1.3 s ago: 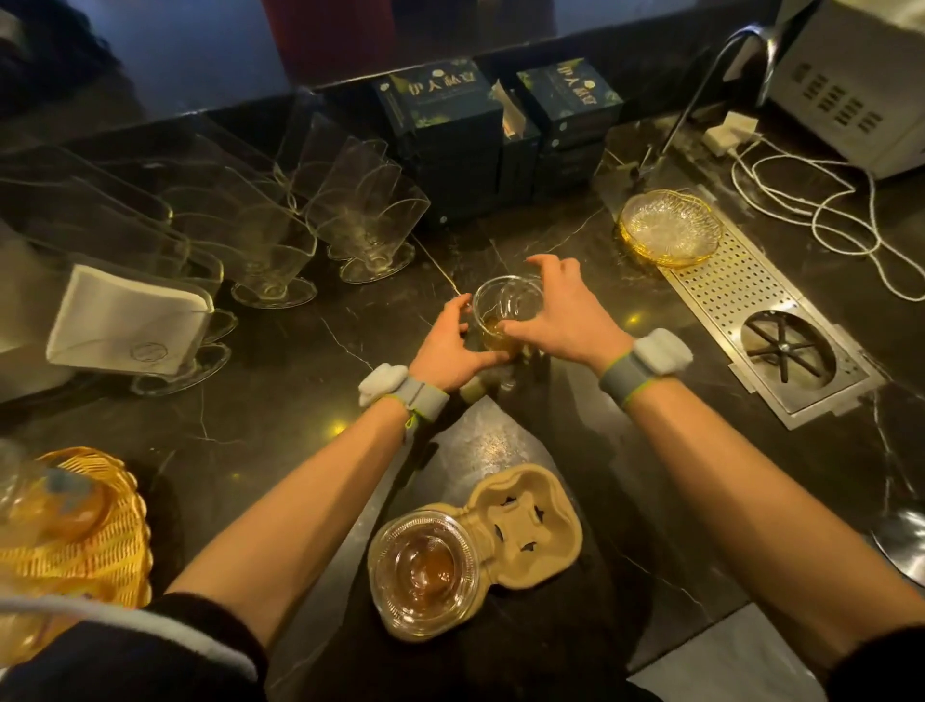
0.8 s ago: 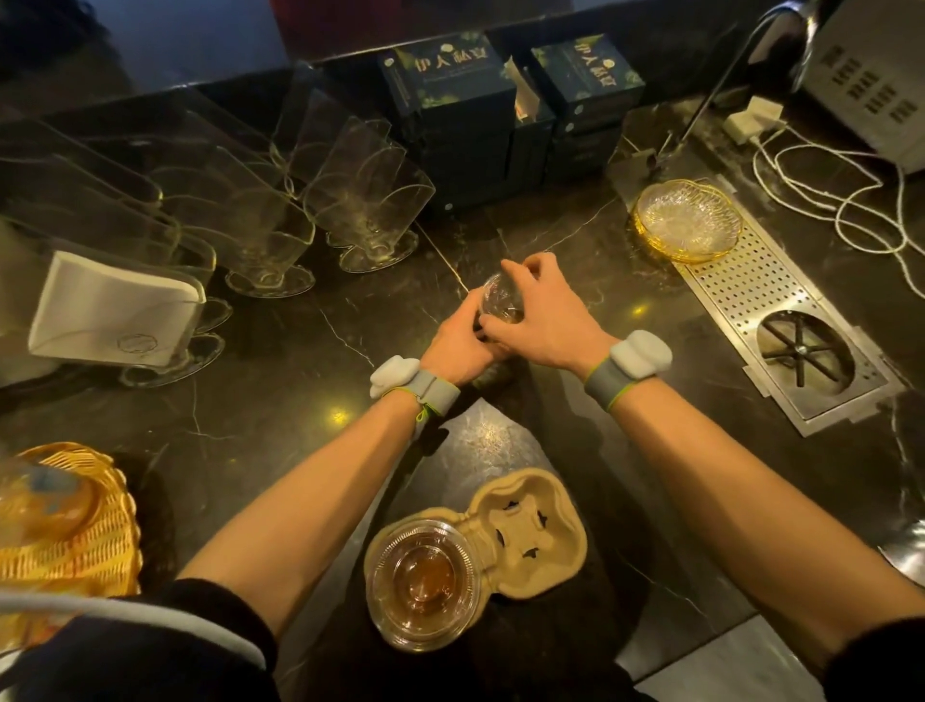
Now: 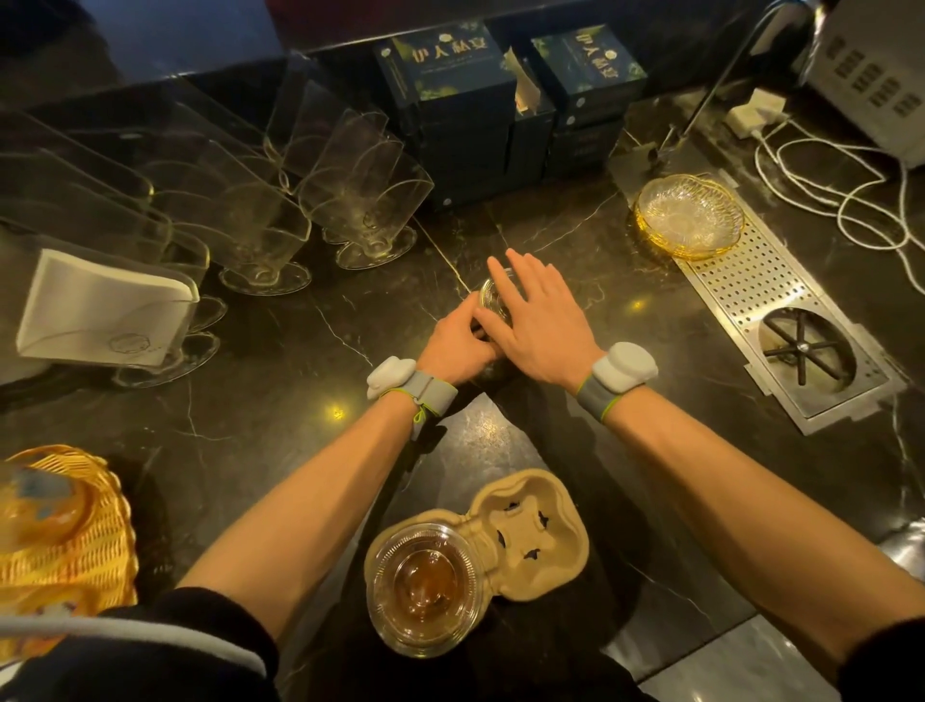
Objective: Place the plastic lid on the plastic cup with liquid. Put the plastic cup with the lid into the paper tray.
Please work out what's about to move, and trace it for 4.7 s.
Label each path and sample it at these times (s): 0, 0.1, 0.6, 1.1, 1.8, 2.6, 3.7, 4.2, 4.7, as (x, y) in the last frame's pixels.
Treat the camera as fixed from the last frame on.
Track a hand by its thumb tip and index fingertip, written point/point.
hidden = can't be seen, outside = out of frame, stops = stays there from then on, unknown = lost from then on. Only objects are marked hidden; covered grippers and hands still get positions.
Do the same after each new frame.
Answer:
clear plastic lid: (500, 295) (501, 296) (504, 307) (525, 384) (545, 526) (540, 540) (501, 500) (400, 479) (295, 446)
clear plastic cup with pale drink: (494, 321) (496, 322) (499, 333) (521, 408) (542, 546) (539, 558) (500, 522) (401, 501) (301, 468)
brown paper cup tray: (484, 553) (484, 553) (484, 553) (484, 553) (484, 553) (484, 553) (459, 531) (384, 520) (314, 500)
lidded plastic cup with brown drink: (426, 588) (426, 588) (426, 588) (426, 588) hidden hidden (400, 577) (308, 574) (228, 561)
left hand: (508, 347)/(499, 298) (507, 348)/(500, 299) (498, 352)/(497, 301) (534, 458)/(502, 365) (546, 597)/(513, 454) (532, 595)/(508, 470) (420, 531)/(409, 494) (312, 531)/(311, 499) (209, 516)/(207, 505)
right hand: (481, 308)/(495, 257) (484, 307)/(498, 260) (476, 342)/(511, 258) (506, 456)/(556, 317) (528, 611)/(566, 459) (524, 626)/(562, 468) (502, 579)/(530, 480) (415, 555)/(438, 446) (334, 512)/(355, 422)

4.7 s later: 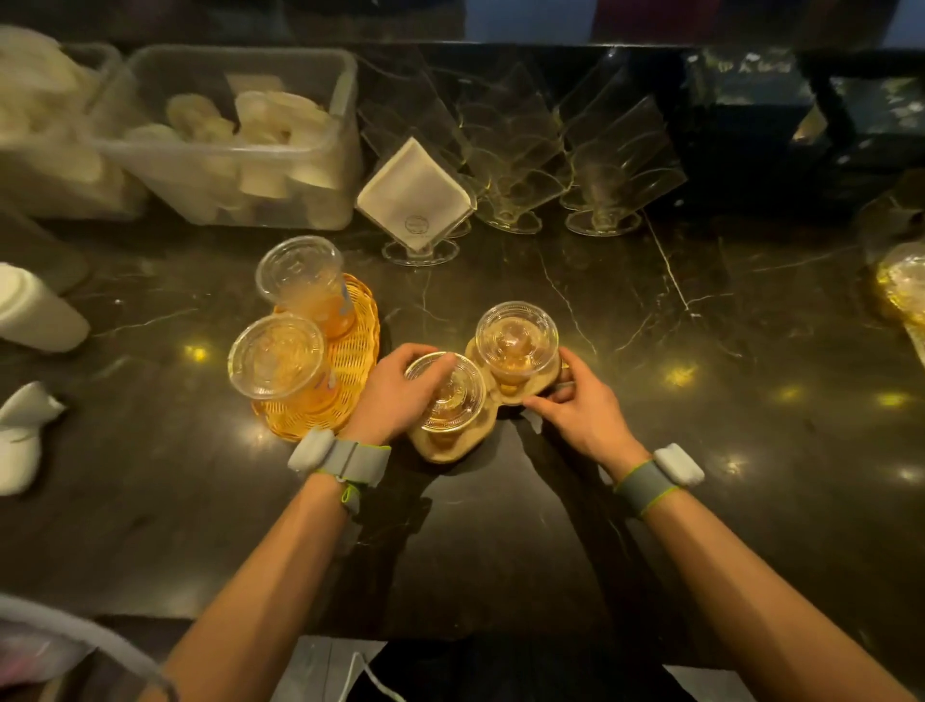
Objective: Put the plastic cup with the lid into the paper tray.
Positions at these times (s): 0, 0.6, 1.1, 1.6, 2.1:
clear plastic lid: (517, 337) (452, 294) (442, 289) (434, 289) (426, 294)
clear plastic cup with pale drink: (515, 356) (450, 311) (441, 305) (432, 307) (426, 311)
brown paper cup tray: (486, 398) (453, 361) (446, 357) (439, 356) (435, 356)
lidded plastic cup with brown drink: (447, 395) (425, 376) (424, 373) (421, 375) (415, 383)
left hand: (451, 357)/(441, 353) (421, 372)/(402, 349) (418, 370)/(399, 349) (419, 387)/(397, 363) (405, 396)/(384, 375)
right hand: (524, 401)/(558, 344) (487, 349)/(494, 298) (482, 339)/(490, 299) (457, 361)/(469, 316) (461, 364)/(477, 331)

